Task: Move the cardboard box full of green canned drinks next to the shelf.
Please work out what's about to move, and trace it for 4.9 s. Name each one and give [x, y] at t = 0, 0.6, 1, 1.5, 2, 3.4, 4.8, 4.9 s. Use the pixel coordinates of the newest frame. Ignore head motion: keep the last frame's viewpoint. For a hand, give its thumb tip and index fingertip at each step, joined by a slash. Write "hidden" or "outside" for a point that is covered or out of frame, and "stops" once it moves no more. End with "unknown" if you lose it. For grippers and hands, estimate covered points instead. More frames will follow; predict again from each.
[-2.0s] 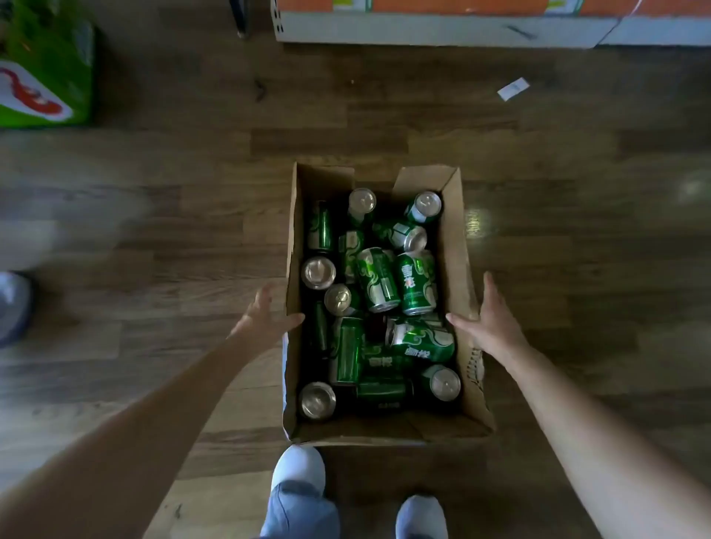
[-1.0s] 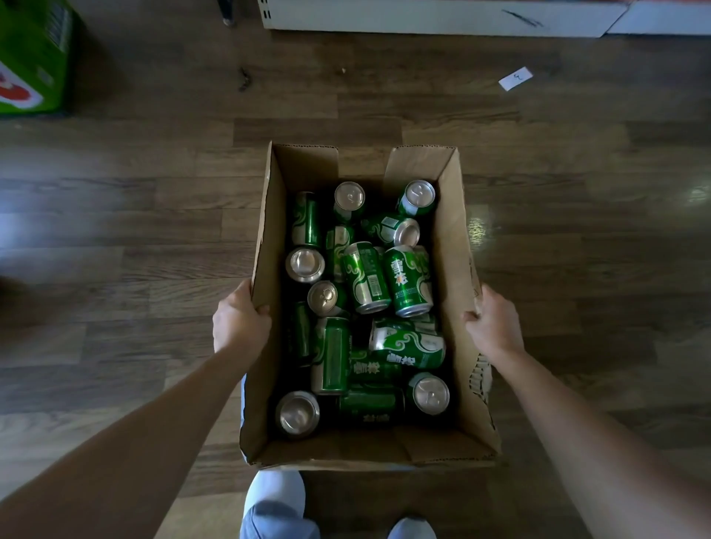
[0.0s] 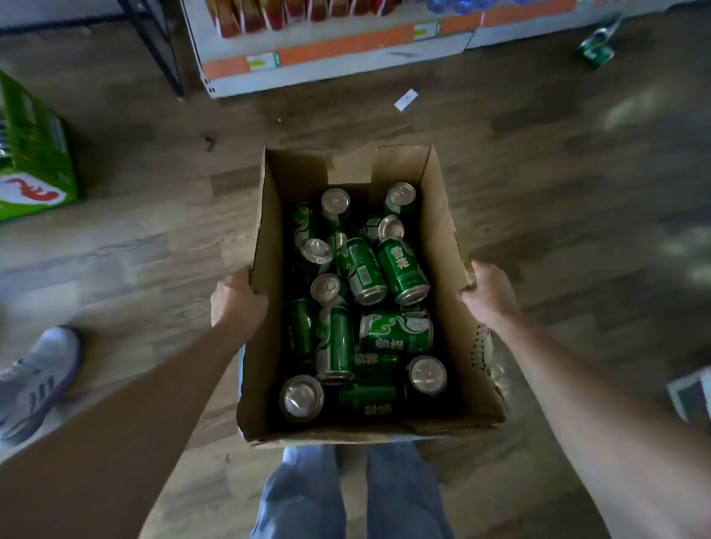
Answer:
open cardboard box of green cans: [362, 300] [506, 260] outside outside outside outside [600, 52] [594, 56]
left hand: [259, 291]/[260, 276] [347, 205]/[341, 178] [561, 111]/[539, 98] outside outside outside [568, 46]/[560, 45] [562, 50]/[556, 48]
right hand: [467, 292]/[470, 270] [690, 260]/[692, 210] outside outside outside outside [650, 36]/[652, 31] [642, 41]/[648, 33]

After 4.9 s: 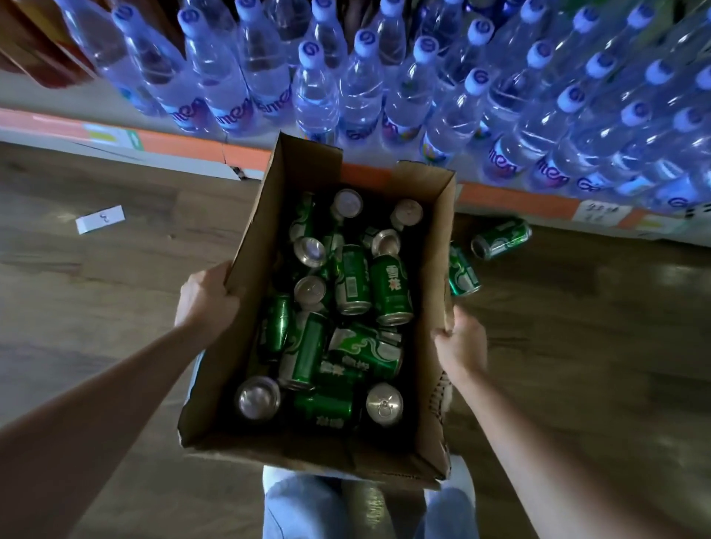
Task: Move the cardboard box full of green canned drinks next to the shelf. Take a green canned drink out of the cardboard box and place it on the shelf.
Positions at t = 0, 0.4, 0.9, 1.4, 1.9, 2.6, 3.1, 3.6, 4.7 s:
open cardboard box of green cans: [336, 313] [336, 309] [332, 310] [348, 305] stops
left hand: [237, 288]/[240, 276] [243, 297]/[245, 285] [256, 299]/[238, 265] [238, 257]/[206, 161] unknown
right hand: [441, 329]/[444, 326] [428, 329]/[429, 324] [405, 324]/[446, 277] [478, 284]/[483, 169] unknown

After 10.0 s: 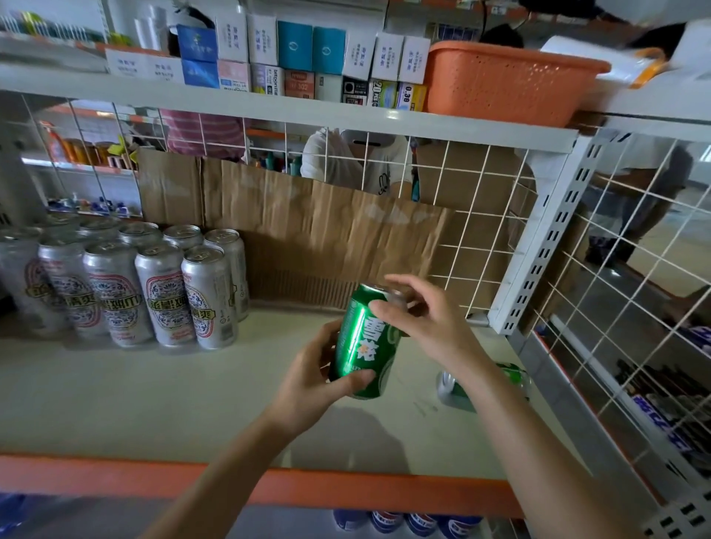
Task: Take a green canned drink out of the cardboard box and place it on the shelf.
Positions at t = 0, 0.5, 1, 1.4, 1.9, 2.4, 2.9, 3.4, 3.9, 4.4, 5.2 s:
green drink can: [368, 341] [364, 330] [344, 352] [308, 327] [300, 325] [300, 325] [283, 307] [281, 296] [279, 287] [282, 292] [282, 292]
green drink can: [484, 383] [484, 383] [484, 383] [484, 383] [484, 383] [484, 383] [484, 383] [484, 383] [484, 383] [484, 383] [468, 313]
left hand: [374, 376]/[361, 326] [367, 361]/[360, 323] [352, 319]/[348, 307] [317, 311]/[311, 292] [305, 315]/[303, 295] [310, 314]/[316, 287] [294, 295]/[299, 270] [292, 285]/[296, 260] [314, 302]/[317, 268] [334, 391]/[330, 355] [337, 387]/[329, 353]
right hand: [374, 305]/[373, 282] [373, 338]/[371, 310] [350, 365]/[356, 326] [340, 380]/[359, 336] [347, 405]/[357, 362] [348, 405]/[355, 365] [349, 404]/[355, 364] [347, 403]/[355, 365] [348, 404]/[355, 365] [344, 404]/[354, 366] [463, 340]/[477, 300]

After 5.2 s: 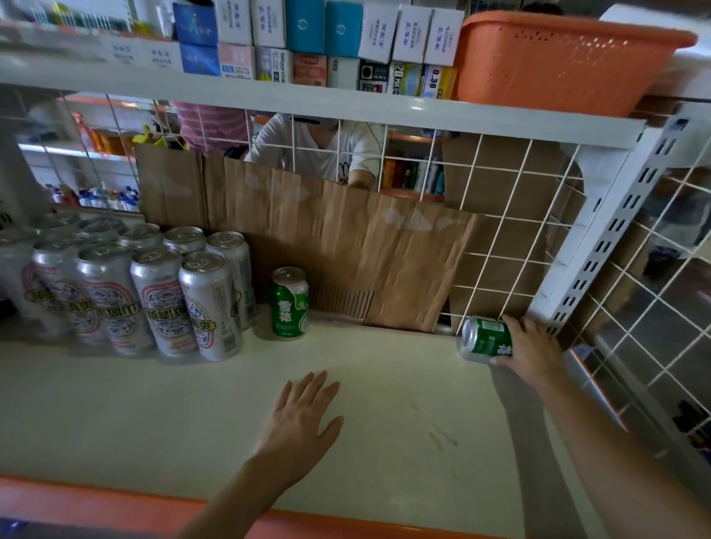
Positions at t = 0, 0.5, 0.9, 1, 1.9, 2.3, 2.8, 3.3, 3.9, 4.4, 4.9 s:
green drink can: [498, 339] [479, 353] [389, 395] [374, 402] [380, 399] [408, 395] [391, 377] [397, 379] [364, 367] [344, 341] [338, 314]
left hand: [343, 416]/[338, 371] [339, 417]/[337, 373] [352, 393]/[354, 354] [356, 399]/[356, 354] [367, 384]/[358, 374] [393, 448]/[386, 371] [400, 431]/[379, 367] [406, 445]/[383, 370] [297, 446]/[300, 380] [289, 443]/[298, 380] [288, 438]/[298, 379]
right hand: [489, 359]/[506, 314] [463, 376]/[485, 341] [373, 422]/[397, 380] [356, 429]/[381, 384] [405, 401]/[413, 359] [422, 368]/[414, 331] [435, 378]/[423, 331] [390, 401]/[397, 362] [354, 394]/[373, 346] [334, 366]/[354, 324] [332, 334]/[351, 300]

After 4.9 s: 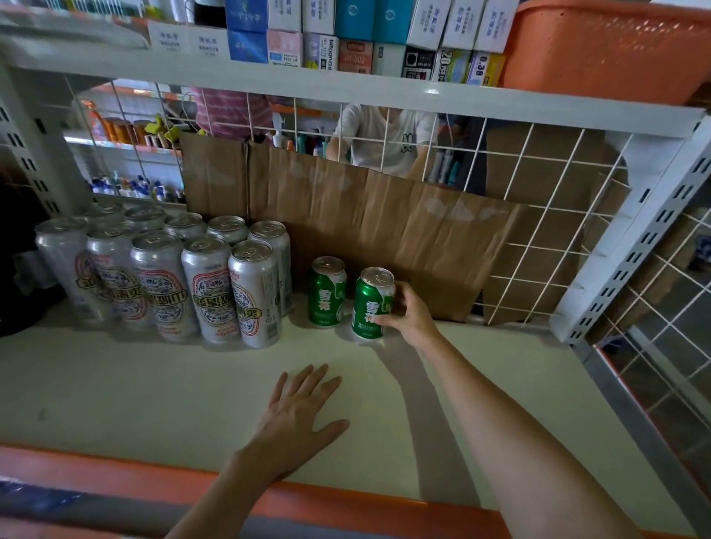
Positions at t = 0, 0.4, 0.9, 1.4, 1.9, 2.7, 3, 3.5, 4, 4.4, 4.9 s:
green drink can: [372, 303] [367, 297] [364, 295] [364, 291] [364, 291] [364, 291] [364, 291] hidden hidden hidden hidden
left hand: [344, 422]/[340, 365] [345, 420]/[340, 367] [345, 418]/[340, 368] [341, 417]/[337, 366] [339, 428]/[328, 372] outside outside outside outside outside outside
right hand: [370, 323]/[386, 290] [365, 314]/[381, 284] [362, 311]/[377, 285] [378, 336]/[396, 307] [377, 405]/[394, 361] outside outside outside outside outside outside

